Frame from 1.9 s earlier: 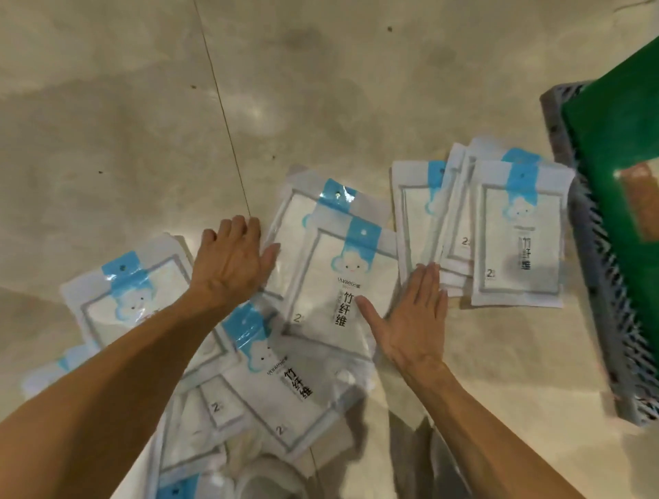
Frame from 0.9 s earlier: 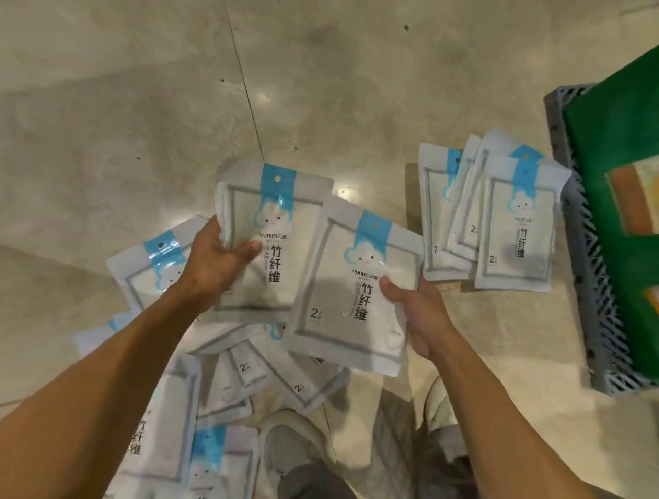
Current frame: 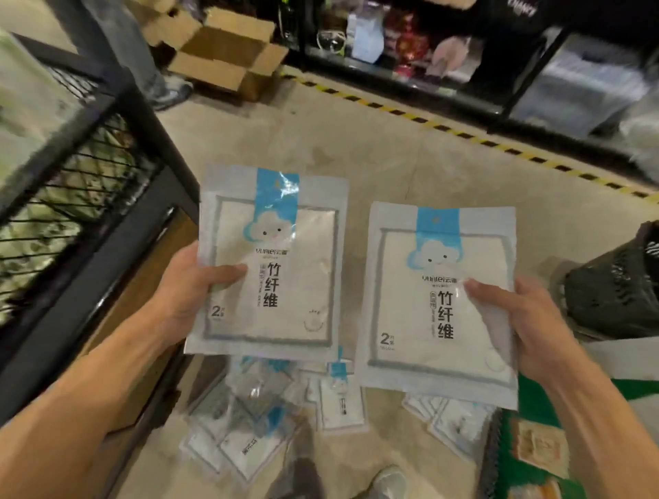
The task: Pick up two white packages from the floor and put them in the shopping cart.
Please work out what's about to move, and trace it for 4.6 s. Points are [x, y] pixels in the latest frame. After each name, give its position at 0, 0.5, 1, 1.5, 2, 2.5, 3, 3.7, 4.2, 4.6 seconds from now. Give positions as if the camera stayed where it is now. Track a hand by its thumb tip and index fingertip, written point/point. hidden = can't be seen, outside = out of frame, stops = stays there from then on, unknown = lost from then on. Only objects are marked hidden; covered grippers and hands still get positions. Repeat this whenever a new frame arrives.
white cloth package with blue cloud: [272, 265] outside hidden hidden hidden hidden hidden hidden hidden outside
white cloth package with blue cloud: [440, 302] [270, 224] hidden hidden hidden hidden hidden hidden hidden outside
right hand: [467, 290]/[457, 283] [324, 94]/[331, 110] unknown

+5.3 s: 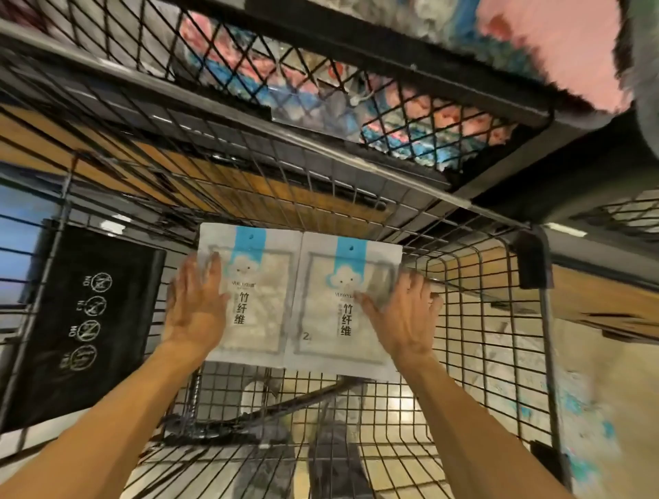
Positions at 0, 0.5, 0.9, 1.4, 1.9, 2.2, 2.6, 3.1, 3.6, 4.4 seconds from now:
white cloth package with blue cloud: [250, 295] [243, 373] [243, 373] [243, 373] [243, 373] hidden hidden hidden hidden hidden
white cloth package with blue cloud: [345, 306] [512, 490] [512, 490] [512, 490] [512, 490] hidden hidden hidden hidden hidden
left hand: [226, 287]/[208, 249] [238, 223]/[210, 171] unknown
right hand: [359, 291]/[401, 270] [443, 250]/[482, 186] unknown

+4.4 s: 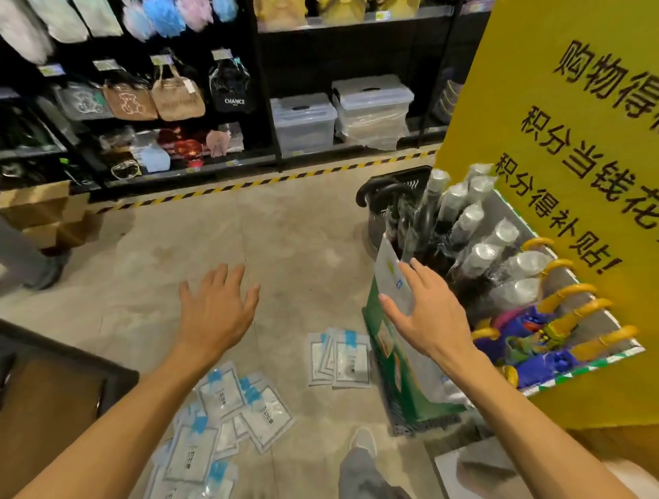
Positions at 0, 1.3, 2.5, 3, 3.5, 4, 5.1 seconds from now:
white cloth package with blue cloud: [319, 359] [319, 359] [293, 359] [269, 334] [190, 295] outside hidden
white cloth package with blue cloud: [351, 360] [351, 360] [343, 356] [327, 322] [273, 265] [97, 224] hidden
left hand: [254, 284]/[240, 270] [309, 354]/[300, 344] [287, 357]/[284, 358] [265, 339]/[260, 330] [183, 297]/[173, 292] outside unknown
right hand: [380, 294]/[403, 261] [350, 359]/[367, 352] [345, 358]/[347, 352] [331, 321]/[332, 317] [279, 256]/[280, 254] [97, 202]/[106, 193] unknown

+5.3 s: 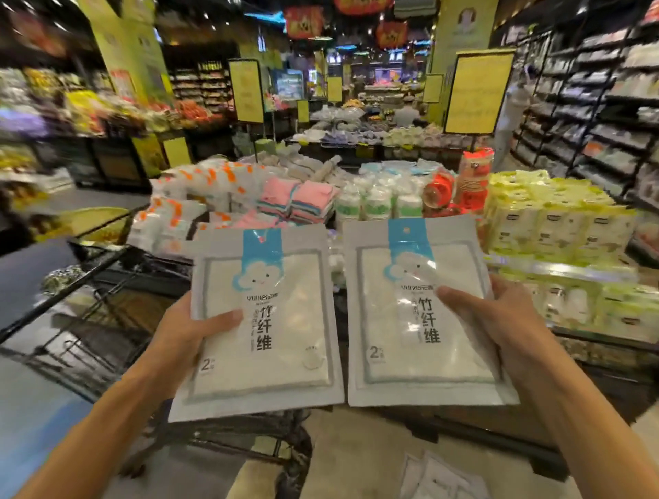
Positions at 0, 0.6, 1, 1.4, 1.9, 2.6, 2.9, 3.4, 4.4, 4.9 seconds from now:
white cloth package with blue cloud: [263, 323] [60, 333] [88, 302] [136, 276] [163, 283] [198, 338] [205, 349] [211, 360] [196, 339] [196, 339]
white cloth package with blue cloud: [424, 312] [203, 288] [201, 265] [226, 257] [227, 277] [244, 339] [247, 352] [248, 358] [233, 336] [233, 336]
left hand: [248, 327]/[239, 293] [43, 330]/[41, 322] [70, 303]/[63, 297] [119, 277]/[124, 276] [157, 279]/[162, 282] [193, 335]/[193, 334] [198, 349]/[201, 344] [206, 355]/[197, 354] [207, 294]/[206, 289] [215, 226]/[220, 219]
right hand: [439, 293]/[444, 278] [221, 275]/[230, 266] [216, 256]/[223, 250] [242, 253]/[248, 250] [241, 276]/[254, 277] [254, 339]/[261, 337] [255, 353]/[262, 352] [257, 360]/[267, 358] [243, 305]/[262, 297] [249, 236]/[275, 229]

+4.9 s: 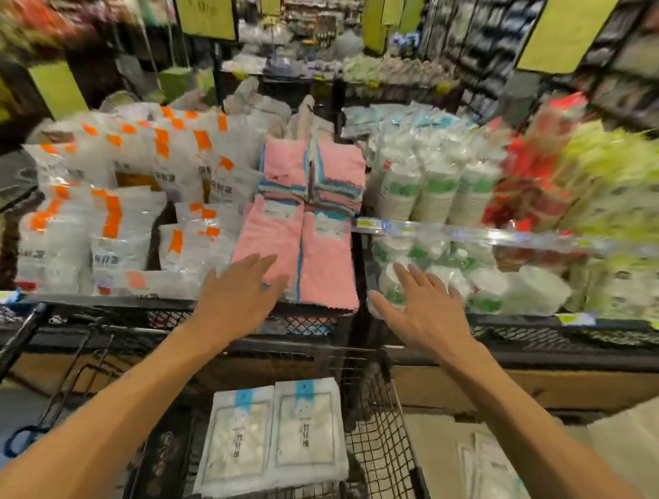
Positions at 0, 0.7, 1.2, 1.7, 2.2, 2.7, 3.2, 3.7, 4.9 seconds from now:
left hand: [285, 273]/[275, 250] [531, 280]/[511, 239] outside outside outside outside outside outside outside
right hand: [371, 291]/[395, 261] outside unknown

